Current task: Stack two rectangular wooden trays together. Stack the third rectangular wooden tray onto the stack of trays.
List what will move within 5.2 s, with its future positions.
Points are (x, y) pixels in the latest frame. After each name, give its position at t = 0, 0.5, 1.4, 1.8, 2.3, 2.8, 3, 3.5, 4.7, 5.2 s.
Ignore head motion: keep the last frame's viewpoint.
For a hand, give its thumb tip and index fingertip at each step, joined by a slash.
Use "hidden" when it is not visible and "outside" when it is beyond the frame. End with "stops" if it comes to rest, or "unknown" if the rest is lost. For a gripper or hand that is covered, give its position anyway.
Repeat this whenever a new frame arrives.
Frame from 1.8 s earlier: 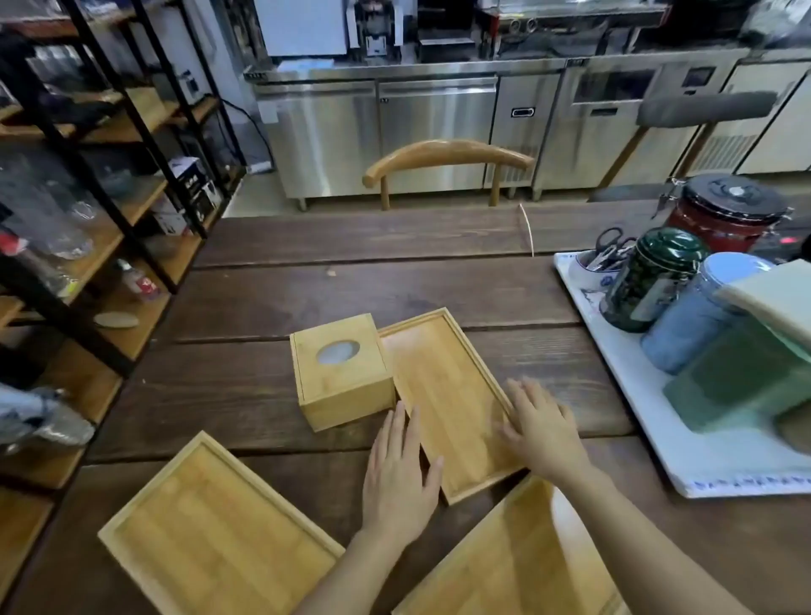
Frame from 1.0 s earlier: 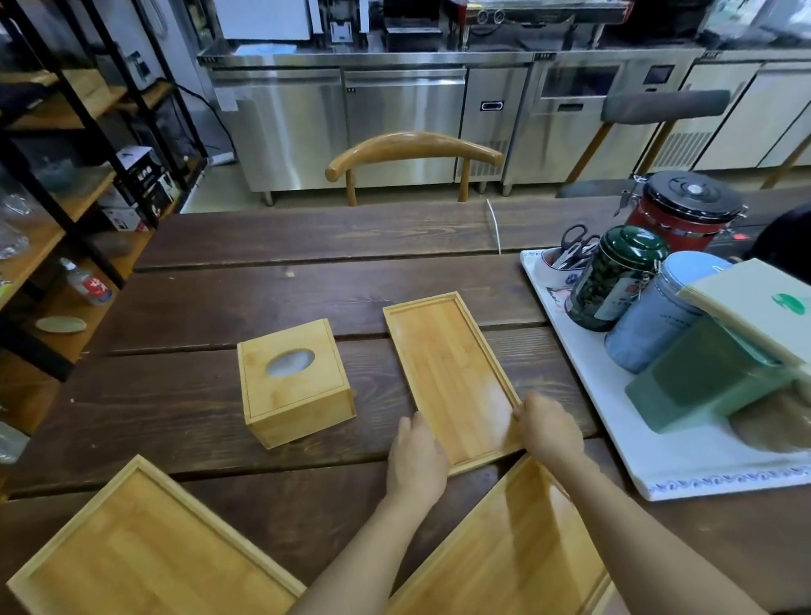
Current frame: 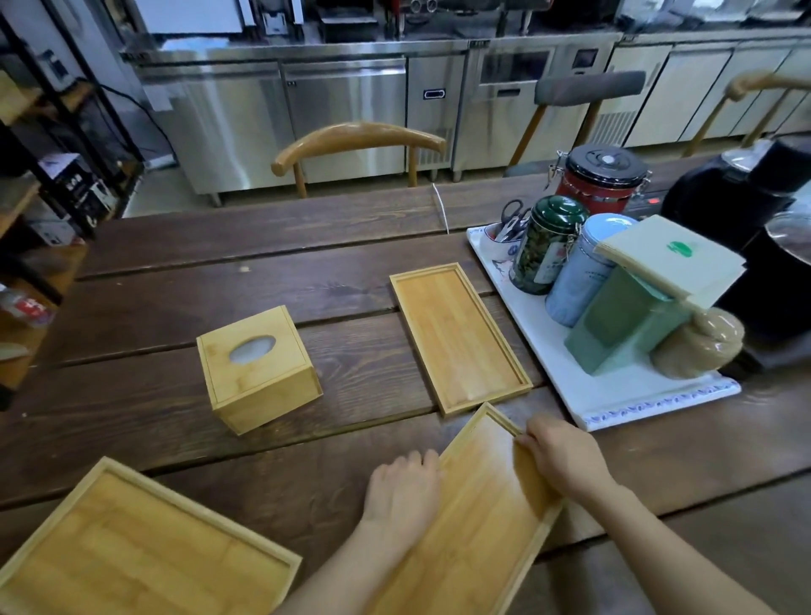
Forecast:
rectangular wooden tray: (469, 526) (445, 453) (457, 325) stops
rectangular wooden tray: (139, 558) (139, 558) (139, 558) (139, 558) (139, 558) (139, 558) (159, 592) (150, 607) (420, 310) (466, 310)
left hand: (444, 485)/(429, 477) (396, 403)/(393, 417) (444, 385)/(415, 355) (446, 380)/(415, 349) (403, 379)/(395, 355) (120, 553)/(34, 557) (143, 593)/outside outside (395, 344)/(368, 315) (441, 343)/(415, 321)
right hand: (518, 432)/(537, 441) (497, 380)/(520, 349) (493, 319)/(495, 339) (495, 322)/(496, 336) (479, 311)/(483, 307) (241, 473)/(247, 440) (185, 555)/(205, 484) (169, 565)/(201, 506) (468, 313)/(474, 340) (507, 308)/(513, 326)

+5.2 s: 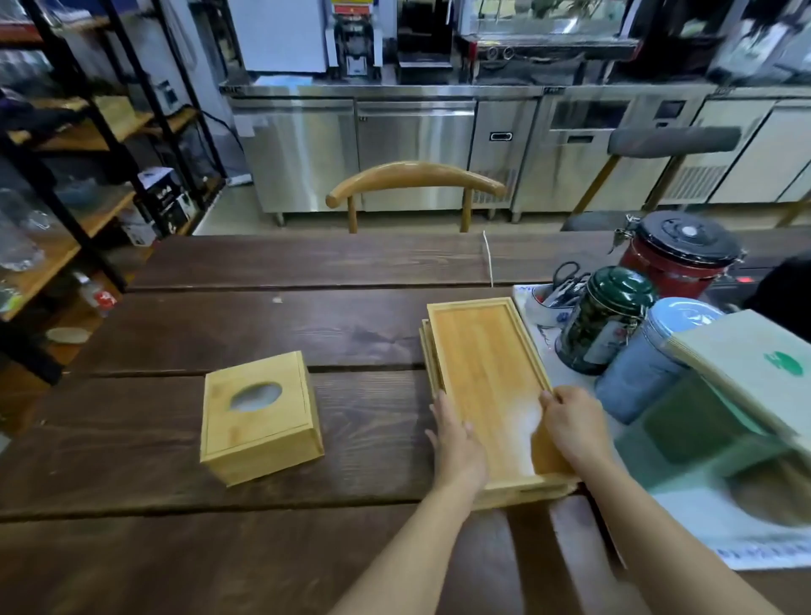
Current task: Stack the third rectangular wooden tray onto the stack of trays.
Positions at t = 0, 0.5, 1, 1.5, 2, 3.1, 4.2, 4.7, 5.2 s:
rectangular wooden tray: (497, 388) (491, 389) (490, 393) (489, 393) (494, 394) (526, 423) stops
left hand: (463, 421)/(437, 388) (460, 422)/(438, 385) (464, 433)/(435, 396) (466, 432)/(436, 395) (464, 427)/(437, 391) (488, 423)/(458, 389) (532, 565)/(521, 527) (521, 538)/(505, 525) (517, 543)/(504, 517)
right hand: (547, 391)/(551, 415) (531, 392)/(530, 410) (529, 400)/(523, 401) (530, 398)/(521, 400) (532, 404)/(526, 403) (562, 424)/(555, 418) (584, 553)/(584, 513) (596, 540)/(606, 528) (601, 542)/(606, 525)

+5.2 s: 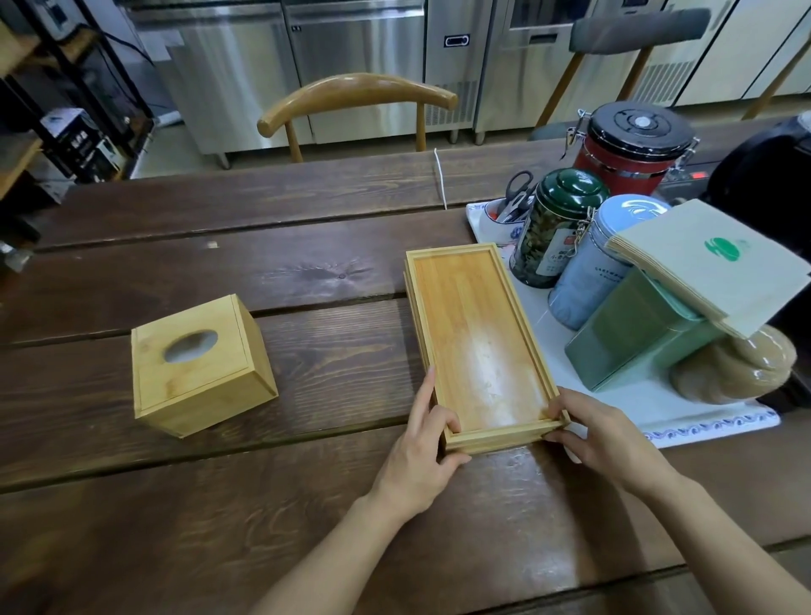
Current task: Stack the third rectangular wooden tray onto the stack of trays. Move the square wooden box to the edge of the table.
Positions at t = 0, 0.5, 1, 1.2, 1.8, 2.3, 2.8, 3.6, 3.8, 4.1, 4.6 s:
square wooden tissue box: (201, 364) (201, 364) (201, 364) (201, 364) (201, 364) (196, 365) (53, 460) outside outside outside outside
left hand: (470, 451)/(458, 430) (469, 451)/(459, 437) (458, 457)/(446, 408) (408, 433)/(389, 382) (173, 389)/(147, 361) (188, 379)/(136, 355) (36, 484)/outside outside outside outside outside
right hand: (549, 440)/(552, 424) (546, 446)/(554, 423) (538, 434)/(545, 395) (511, 404)/(518, 367) (232, 380)/(243, 322) (208, 405)/(223, 314) (69, 508)/(74, 381) outside outside outside outside

